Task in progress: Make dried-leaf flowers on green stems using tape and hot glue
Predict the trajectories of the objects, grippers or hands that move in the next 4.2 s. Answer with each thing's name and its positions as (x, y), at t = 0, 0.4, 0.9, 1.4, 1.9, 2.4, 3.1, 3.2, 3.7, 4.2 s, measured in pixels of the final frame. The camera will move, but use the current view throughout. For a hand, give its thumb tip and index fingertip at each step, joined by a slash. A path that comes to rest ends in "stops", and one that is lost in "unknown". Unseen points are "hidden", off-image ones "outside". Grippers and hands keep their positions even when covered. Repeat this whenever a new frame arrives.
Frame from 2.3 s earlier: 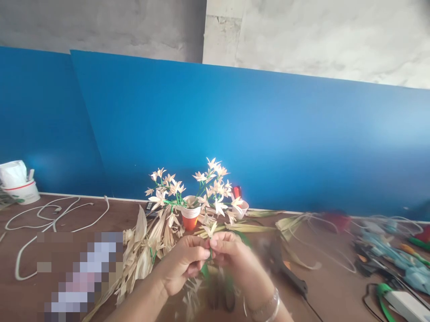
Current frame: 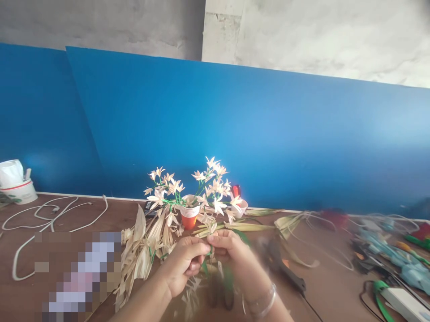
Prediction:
green floral tape strip: (204, 267) (202, 270) (203, 269) (204, 269) (205, 268) (201, 267) (199, 270) (199, 271) (202, 276) (203, 274)
right hand: (208, 238)/(218, 249) (207, 241)/(214, 247) (206, 242)/(219, 250) (212, 239)/(207, 251) (212, 241)/(213, 248) (210, 242)/(219, 250) (210, 245)/(216, 249) (209, 245)/(215, 250) (209, 245)/(218, 251) (209, 245)/(222, 250)

